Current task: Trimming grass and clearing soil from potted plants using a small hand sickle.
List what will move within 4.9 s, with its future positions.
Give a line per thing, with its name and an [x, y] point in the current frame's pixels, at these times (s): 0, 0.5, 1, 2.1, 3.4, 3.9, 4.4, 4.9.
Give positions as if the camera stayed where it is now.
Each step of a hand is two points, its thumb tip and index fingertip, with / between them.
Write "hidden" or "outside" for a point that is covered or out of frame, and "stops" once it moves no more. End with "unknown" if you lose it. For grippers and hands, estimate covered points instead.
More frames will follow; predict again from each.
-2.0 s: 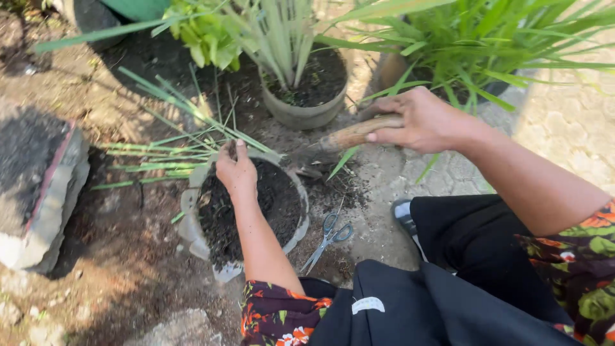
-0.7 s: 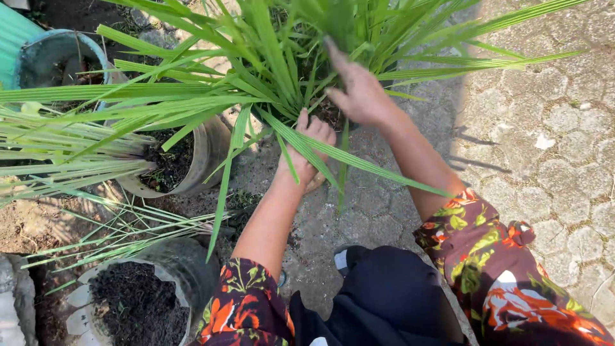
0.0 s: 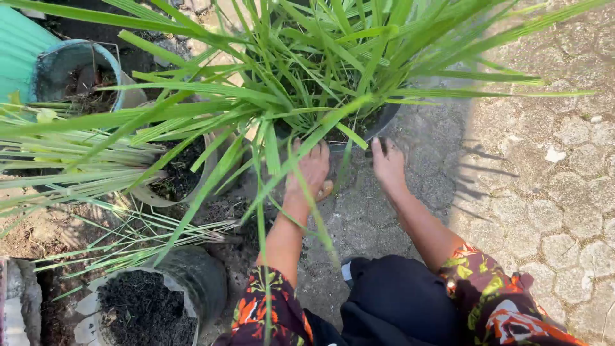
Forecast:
small hand sickle with wooden handle: [320, 191] [320, 191] [320, 191] [320, 191] [320, 191] [290, 212] [308, 232] [293, 262]
clump of long green leaves: [269, 106] [269, 106] [269, 106] [274, 141] [252, 165] [217, 180] stops
left hand: [324, 171]/[324, 143] [317, 168]/[316, 155] [307, 212]/[302, 204] [318, 167]/[312, 144] [292, 171]/[288, 166] [262, 182]/[259, 162] [262, 187]/[257, 166] [262, 181]/[258, 164]
right hand: [377, 140]/[377, 143] [356, 165]/[359, 163] [304, 169]/[304, 153] [339, 146]/[331, 136] [314, 200]/[320, 152] [310, 221]/[299, 206] [330, 229]/[325, 216] [378, 252]/[349, 205]

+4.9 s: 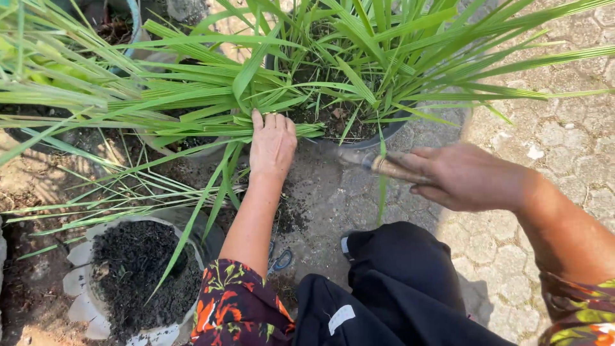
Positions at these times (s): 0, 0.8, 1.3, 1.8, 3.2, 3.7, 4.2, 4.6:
small hand sickle with wooden handle: [377, 164] [370, 144] [364, 139] [376, 122] [387, 118] [364, 153] [364, 156] [375, 130]
clump of long green leaves: [245, 126] [278, 154] [275, 155] [273, 156] [269, 159] [269, 167] [270, 165] [267, 161]
left hand: [285, 135]/[282, 117] [314, 145]/[311, 138] [311, 144]/[309, 139] [312, 142]/[310, 138] [306, 140]/[306, 134] [305, 148]/[305, 143] [304, 146]/[305, 139] [304, 142]/[307, 137]
right hand: [413, 194]/[386, 152] [380, 164]/[384, 142] [373, 163]/[373, 153] [393, 143]/[396, 109] [412, 138]/[412, 120] [375, 170]/[386, 156] [373, 190]/[379, 163] [384, 148]/[397, 136]

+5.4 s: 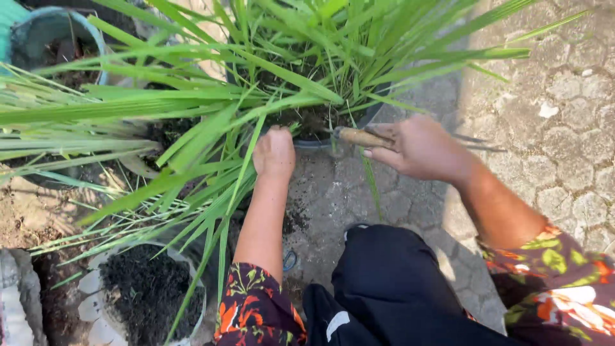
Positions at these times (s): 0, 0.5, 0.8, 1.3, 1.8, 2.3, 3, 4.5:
small hand sickle with wooden handle: [350, 136] [337, 156] [345, 138] [328, 147] [339, 143] [340, 149] [345, 152] [331, 128]
clump of long green leaves: [248, 163] [246, 158] [260, 176] [262, 185] [260, 185] [260, 188] [255, 186] [241, 112]
left hand: [280, 140]/[283, 136] [288, 140]/[283, 136] [292, 145]/[289, 143] [294, 151]/[290, 147] [293, 151]/[290, 148] [292, 149]/[292, 149] [292, 150]/[291, 149] [291, 112]/[288, 116]
right hand: [369, 150]/[371, 123] [347, 180]/[353, 157] [362, 163]/[371, 145] [337, 165]/[343, 142] [351, 150]/[364, 141] [352, 178]/[357, 150] [364, 176]/[359, 154] [350, 146]/[357, 135]

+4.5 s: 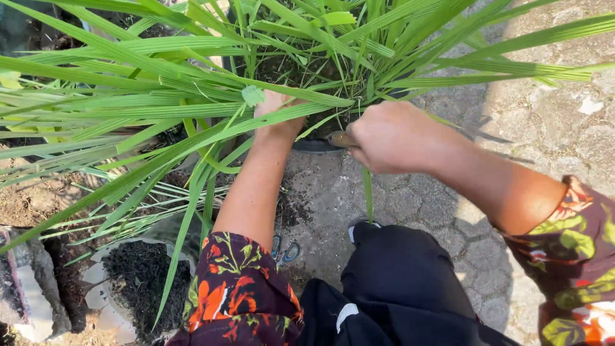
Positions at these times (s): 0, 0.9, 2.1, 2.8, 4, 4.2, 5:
small hand sickle with wooden handle: [338, 139] [340, 149] [411, 154] [426, 121] [349, 148] [350, 152] [379, 126]
clump of long green leaves: [240, 106] [236, 133] [258, 121] [258, 121] [257, 119] [258, 118] [257, 123]
clump of long green leaves: [384, 67] [384, 67] [384, 67] [340, 65] [277, 97] stops
left hand: [296, 105]/[292, 109] [286, 124]/[289, 125] [369, 133]/[370, 120] [339, 106]/[346, 87] [320, 117]/[327, 94] stops
right hand: [358, 161]/[367, 148] [351, 178]/[355, 167] [435, 189]/[413, 148] [452, 153]/[435, 128] [347, 191]/[364, 166] [348, 195]/[366, 171] [403, 152]/[404, 127]

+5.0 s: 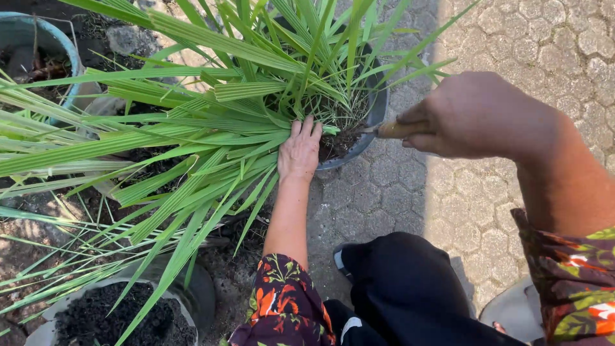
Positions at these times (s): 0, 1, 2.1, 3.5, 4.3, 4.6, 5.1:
small hand sickle with wooden handle: [386, 130] [379, 164] [363, 173] [339, 193] [341, 184] stops
clump of long green leaves: [259, 146] [256, 155] [259, 150] [249, 156] stops
clump of long green leaves: [279, 125] [274, 133] [274, 131] [340, 104] [393, 103] [369, 103] [385, 119]
left hand: [310, 143]/[318, 124] [304, 147]/[314, 127] [306, 147]/[315, 124] [322, 182]/[321, 160] [323, 161]/[308, 145] [322, 164]/[308, 150] [331, 176]/[306, 158]
right hand: [409, 146]/[405, 130] [392, 180]/[389, 161] [381, 199]/[380, 174] [355, 204]/[351, 190] [356, 135]/[348, 124] [334, 144]/[336, 141] [339, 138]/[347, 141]

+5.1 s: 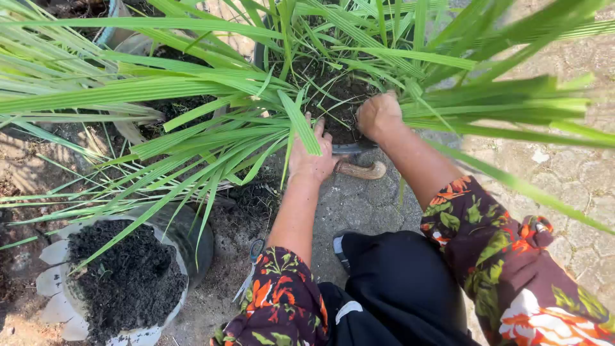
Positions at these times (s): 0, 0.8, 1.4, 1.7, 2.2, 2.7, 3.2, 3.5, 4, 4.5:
small hand sickle with wooden handle: [350, 169] [350, 169] [350, 169] [350, 169] [350, 169] [388, 188] [408, 144] [460, 90] [370, 118] [414, 92]
clump of long green leaves: [418, 108] [416, 117] [396, 88] [403, 94] [318, 107] [309, 136] [322, 178] [308, 186] [312, 198] [312, 193]
left hand: [346, 158]/[325, 134] [344, 160]/[328, 132] [377, 172]/[378, 149] [405, 154]/[427, 127] [349, 129]/[355, 108] [338, 130]/[338, 114] [345, 157]/[337, 140] [332, 162]/[328, 135] [337, 176]/[333, 145] [337, 170]/[334, 142]
right hand: [365, 120]/[372, 125] [366, 123]/[371, 127] [376, 197]/[377, 191] [364, 192]/[364, 181] [365, 183]/[361, 168] [402, 211]/[408, 190] [442, 175]/[445, 143] [494, 115]/[503, 100] [389, 158]/[394, 132] [453, 120]/[458, 97]

